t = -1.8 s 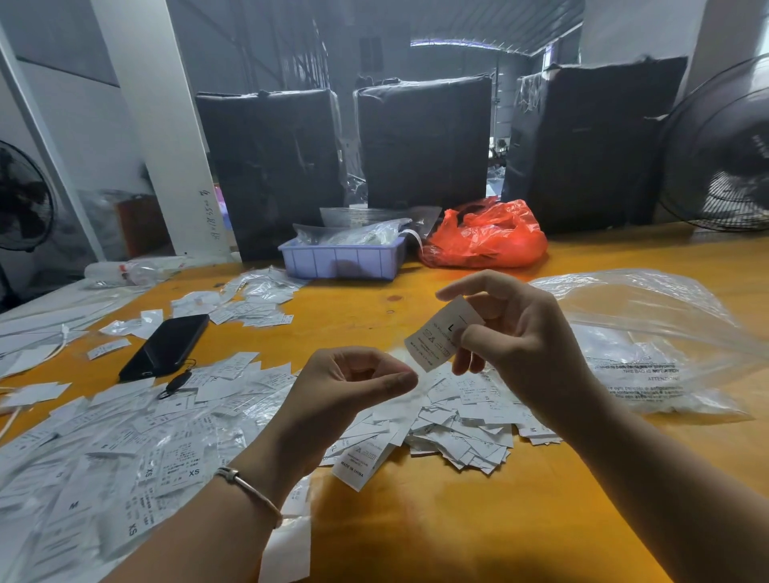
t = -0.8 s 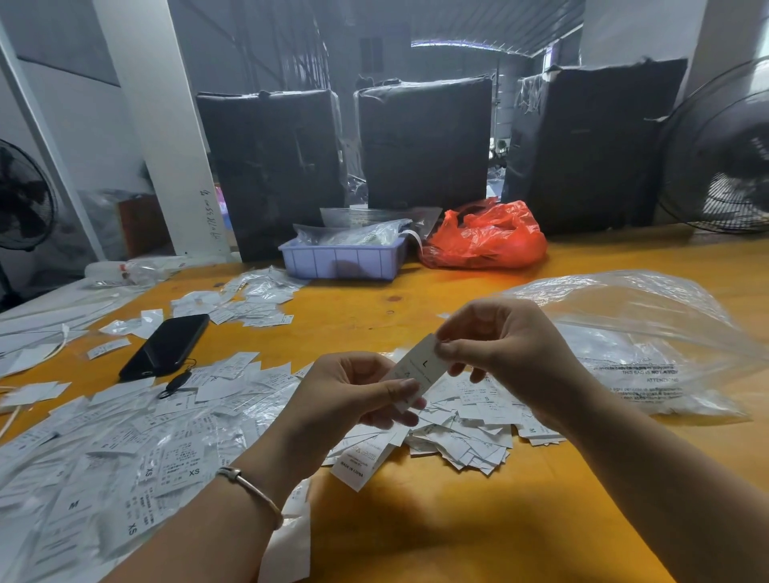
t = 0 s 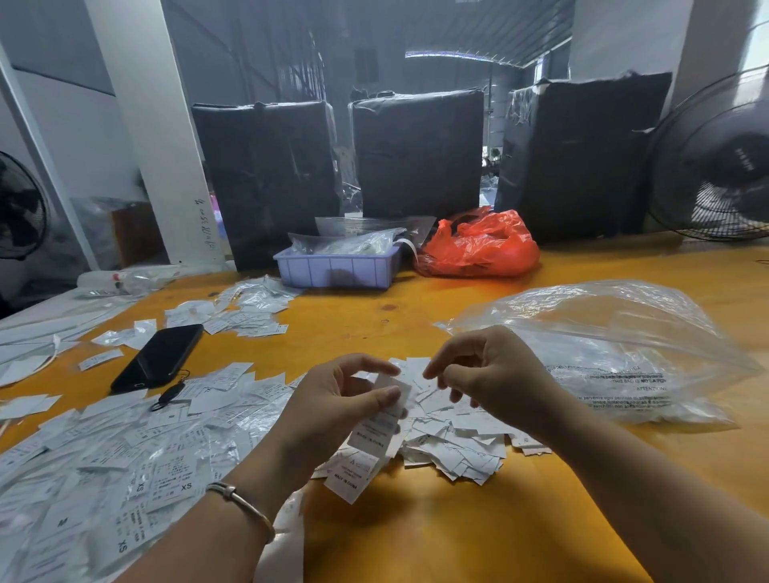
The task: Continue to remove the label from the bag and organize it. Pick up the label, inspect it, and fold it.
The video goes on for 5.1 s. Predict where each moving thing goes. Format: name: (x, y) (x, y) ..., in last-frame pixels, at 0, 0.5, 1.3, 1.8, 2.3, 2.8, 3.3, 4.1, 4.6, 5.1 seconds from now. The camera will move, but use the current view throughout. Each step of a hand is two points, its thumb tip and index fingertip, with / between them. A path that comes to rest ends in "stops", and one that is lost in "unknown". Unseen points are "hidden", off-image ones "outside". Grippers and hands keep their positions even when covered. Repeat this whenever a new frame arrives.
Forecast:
small clear plastic sleeve: hidden hidden hidden hidden (440, 386) (399, 387) (357, 376) (390, 390) (393, 395) (402, 397)
left hand: (397, 390)/(399, 376) (305, 371)/(335, 373) (327, 385)/(356, 394) (385, 399)/(391, 398) (405, 393)/(397, 366) (386, 386)/(390, 386) (358, 366)/(342, 369) (386, 384)/(381, 381) (391, 388)/(390, 390) (404, 391)/(398, 394)
right hand: (447, 370)/(424, 376) (528, 351)/(514, 339) (546, 357)/(552, 371) (543, 333)/(540, 345) (443, 369)/(443, 366) (424, 371)/(415, 374) (382, 416)/(377, 373) (435, 360)/(441, 338) (448, 330)/(446, 330) (440, 334)/(441, 323)

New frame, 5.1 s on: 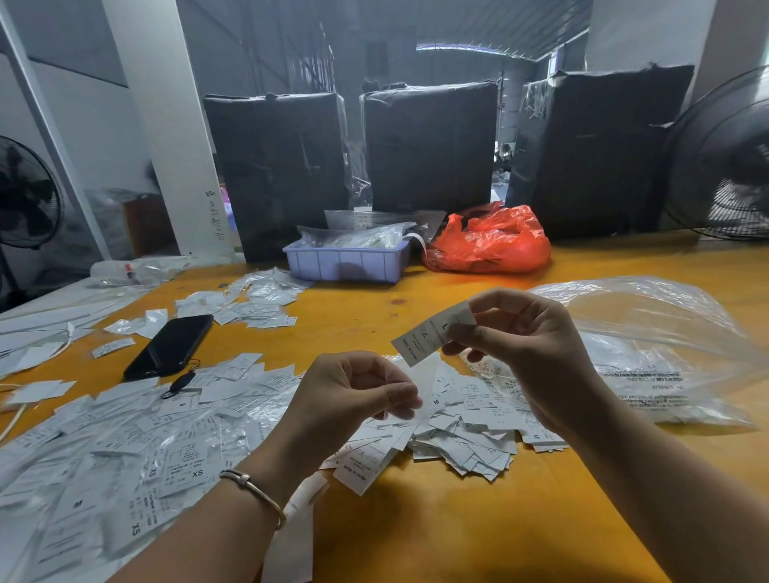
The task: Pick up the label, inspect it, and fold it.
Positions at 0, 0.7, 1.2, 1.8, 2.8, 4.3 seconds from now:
white paper size label: (433, 334) (452, 339) (443, 327) (437, 328) (433, 337) (394, 395)
small clear plastic sleeve: (413, 391) (401, 386) (412, 392) (407, 397) (408, 398) (393, 401)
left hand: (415, 385)/(409, 388) (401, 389)/(398, 350) (409, 389)/(408, 382) (418, 400)/(410, 369) (420, 400)/(408, 359) (401, 380)/(395, 364)
right hand: (453, 328)/(454, 317) (468, 324)/(467, 288) (461, 315)/(463, 317) (460, 314)/(460, 315) (448, 323)/(450, 325) (454, 346)/(458, 365)

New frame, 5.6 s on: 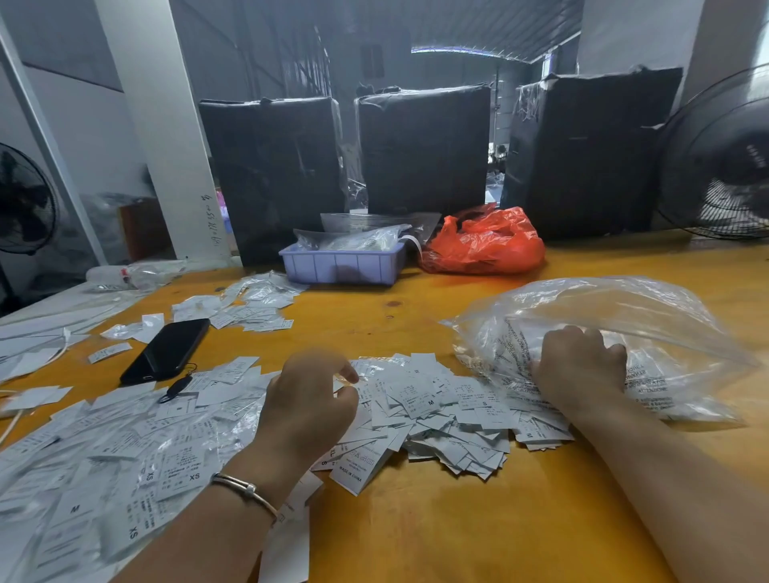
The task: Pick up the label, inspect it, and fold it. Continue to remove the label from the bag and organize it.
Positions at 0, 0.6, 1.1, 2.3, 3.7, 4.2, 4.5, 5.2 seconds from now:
small clear plastic sleeve: hidden hidden (438, 383) (389, 379) (393, 403) (393, 389) (400, 385) (406, 390)
left hand: (349, 377)/(359, 370) (359, 381)/(369, 377) (410, 379)/(401, 346) (394, 374)/(366, 384) (410, 392)/(396, 399) (399, 394)/(399, 390) (397, 386)/(384, 385) (411, 386)/(410, 380)
right hand: (541, 351)/(548, 345) (546, 337)/(540, 344) (450, 361)/(441, 356) (434, 399)/(416, 402) (518, 318)/(521, 340) (589, 314)/(583, 326) (512, 339)/(508, 343) (444, 336)/(455, 281)

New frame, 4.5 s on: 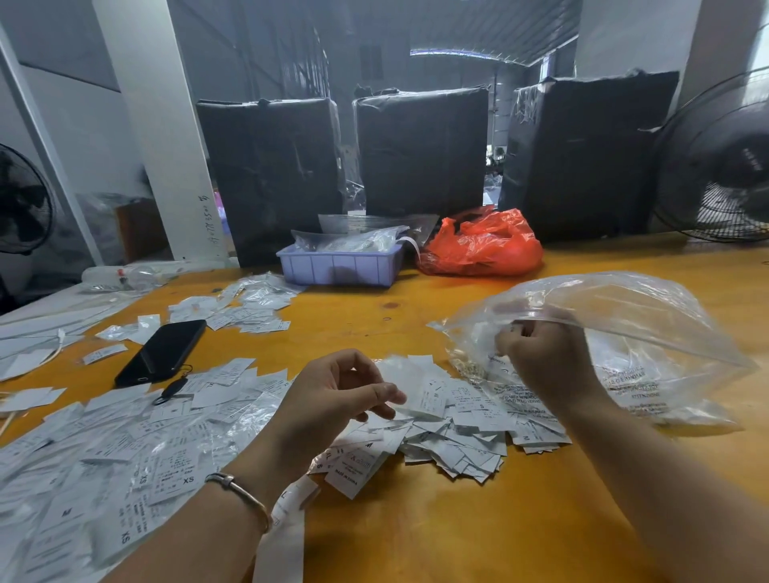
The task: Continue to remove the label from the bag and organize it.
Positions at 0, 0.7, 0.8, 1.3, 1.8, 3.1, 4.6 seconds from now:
white paper size label: hidden (444, 323) (436, 325) (428, 341) (434, 339) (433, 343) (394, 394)
left hand: (393, 389)/(381, 387) (408, 389)/(407, 382) (412, 386)/(411, 382) (412, 390)/(407, 387) (412, 390)/(402, 385) (409, 386)/(404, 379) (401, 374)/(397, 351)
right hand: (509, 341)/(505, 345) (441, 339)/(452, 283) (439, 333)/(440, 281) (426, 343)/(431, 325) (432, 340)/(442, 332) (436, 339)/(438, 335) (420, 383)/(412, 350)

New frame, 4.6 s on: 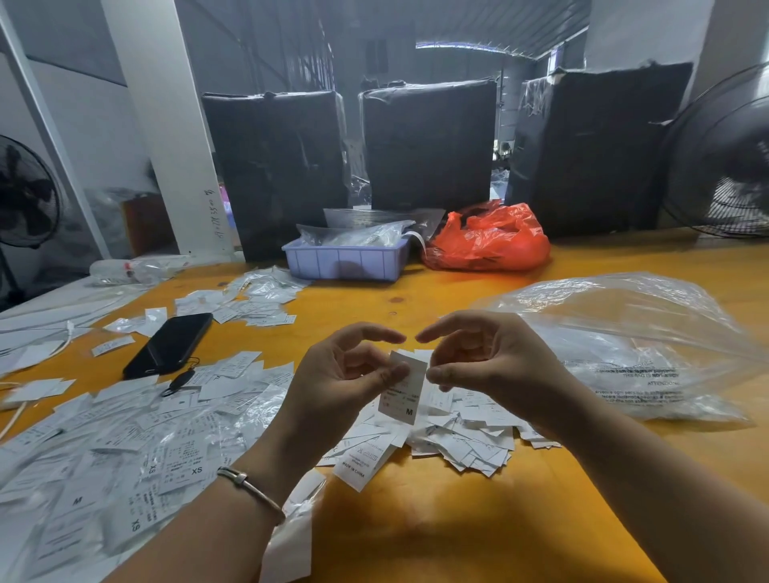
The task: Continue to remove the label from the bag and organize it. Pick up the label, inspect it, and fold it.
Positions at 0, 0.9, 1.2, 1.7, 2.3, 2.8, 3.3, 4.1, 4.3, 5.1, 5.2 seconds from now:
white paper size label: (402, 387) (333, 399) hidden hidden hidden hidden hidden hidden hidden hidden hidden
small clear plastic sleeve: (402, 391) (333, 404) hidden hidden hidden hidden hidden hidden hidden hidden hidden
small clear plastic sleeve: hidden hidden hidden hidden (443, 406) (414, 397) (415, 385) (414, 396) (407, 385) (382, 388) (388, 390)
left hand: (409, 367)/(405, 344) (325, 363)/(344, 367) (290, 380)/(307, 387) (324, 369)/(346, 350) (421, 394)/(420, 388) (413, 384)/(411, 390) (411, 377)/(402, 387) (416, 408)/(411, 392) (399, 382)/(403, 382) (381, 379)/(381, 380) (390, 381)/(389, 383)
right hand: (428, 377)/(420, 343) (494, 344)/(485, 345) (555, 359)/(557, 356) (554, 327)/(552, 344) (415, 361)/(418, 402) (420, 374)/(419, 390) (424, 386)/(424, 358) (424, 383)/(417, 352) (423, 364)/(417, 344) (419, 404)/(417, 377) (423, 404)/(421, 385)

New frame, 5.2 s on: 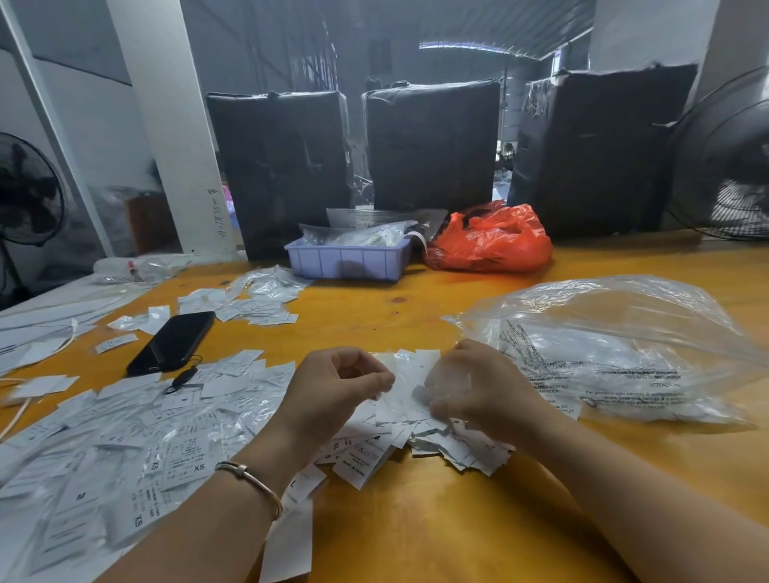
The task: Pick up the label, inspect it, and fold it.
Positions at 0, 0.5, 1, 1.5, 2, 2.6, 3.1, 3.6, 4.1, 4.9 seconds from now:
white paper size label: (423, 396) (452, 321) (433, 320) (424, 333) (431, 361) (411, 369) (397, 389) (403, 393) hidden hidden
small clear plastic sleeve: (389, 389) (402, 387) (411, 383) (410, 384) (410, 388) (404, 387) (396, 393) (402, 398) hidden hidden
left hand: (391, 380)/(389, 383) (402, 379)/(400, 372) (414, 377)/(409, 370) (414, 376)/(407, 369) (415, 380)/(410, 370) (411, 376)/(407, 373) (413, 376)/(410, 370) (400, 376)/(412, 360) (328, 357)/(339, 376) (329, 373)/(344, 370)
right hand: (423, 404)/(422, 385) (458, 320)/(461, 318) (433, 326)/(446, 310) (435, 332)/(436, 324) (443, 346)/(435, 346) (427, 355)/(423, 344) (422, 371)/(411, 354) (431, 358)/(427, 342) (501, 337)/(486, 337) (556, 351)/(546, 339)

